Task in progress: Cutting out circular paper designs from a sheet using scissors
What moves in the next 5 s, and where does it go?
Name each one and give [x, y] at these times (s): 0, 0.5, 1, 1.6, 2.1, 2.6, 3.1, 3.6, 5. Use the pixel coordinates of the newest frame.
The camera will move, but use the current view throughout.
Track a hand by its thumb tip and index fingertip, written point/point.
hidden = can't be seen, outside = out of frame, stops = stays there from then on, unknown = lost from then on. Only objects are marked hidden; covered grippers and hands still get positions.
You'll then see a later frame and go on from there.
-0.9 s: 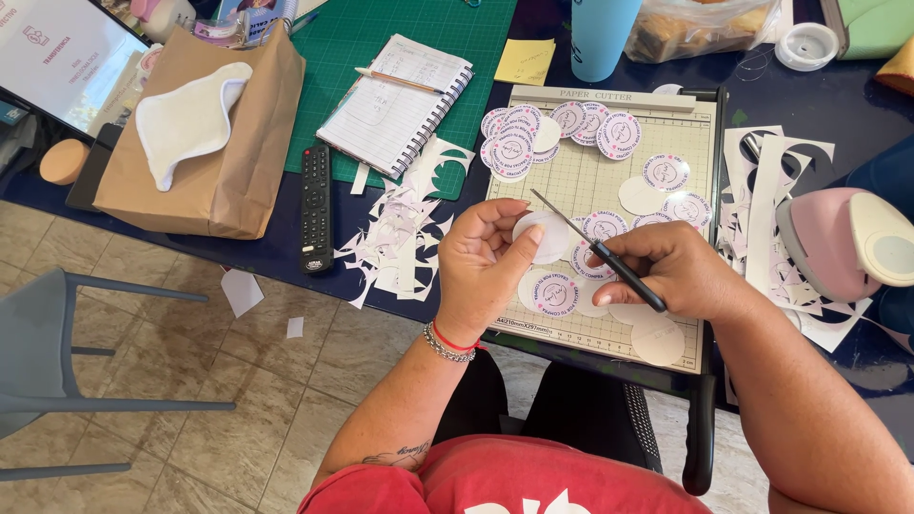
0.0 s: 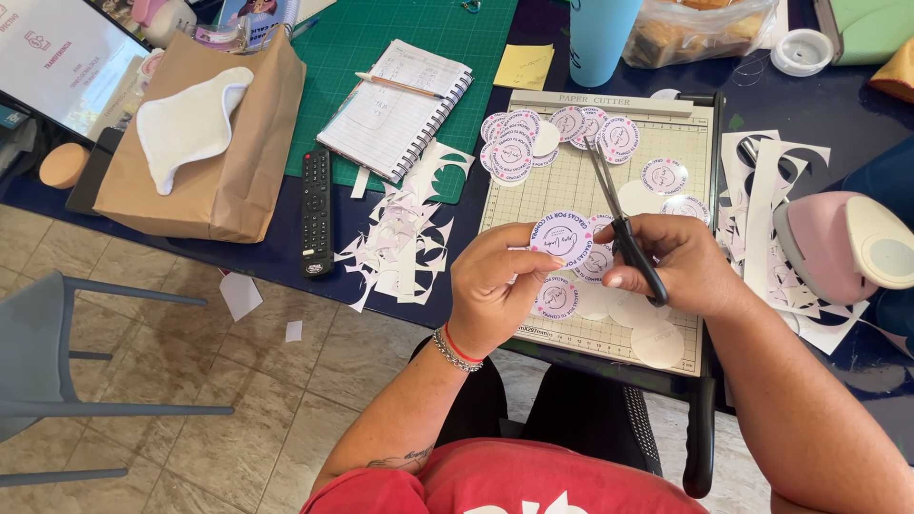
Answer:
black-handled scissors: [624, 233] [624, 231] [613, 236] [604, 247] [603, 246] [603, 246] [602, 247] [601, 249] [615, 246]
round printed paper label: [561, 238] [562, 223] [537, 218] [564, 241] [563, 241] [561, 242] [559, 243] [555, 243] [545, 243]
left hand: [553, 255]/[557, 266] [542, 255]/[557, 237] [531, 229]/[520, 198] [556, 247]/[548, 217] [554, 245]/[548, 219] [553, 246]/[547, 219] [552, 246]/[548, 219] [548, 244]/[544, 216] [541, 243]/[531, 217]
right hand: [601, 285]/[604, 245] [601, 282]/[604, 242] [604, 287]/[590, 248] [605, 303]/[615, 289] [604, 302]/[608, 281] [604, 302]/[590, 261] [603, 304]/[590, 266] [604, 306]/[589, 265] [607, 298]/[591, 257]

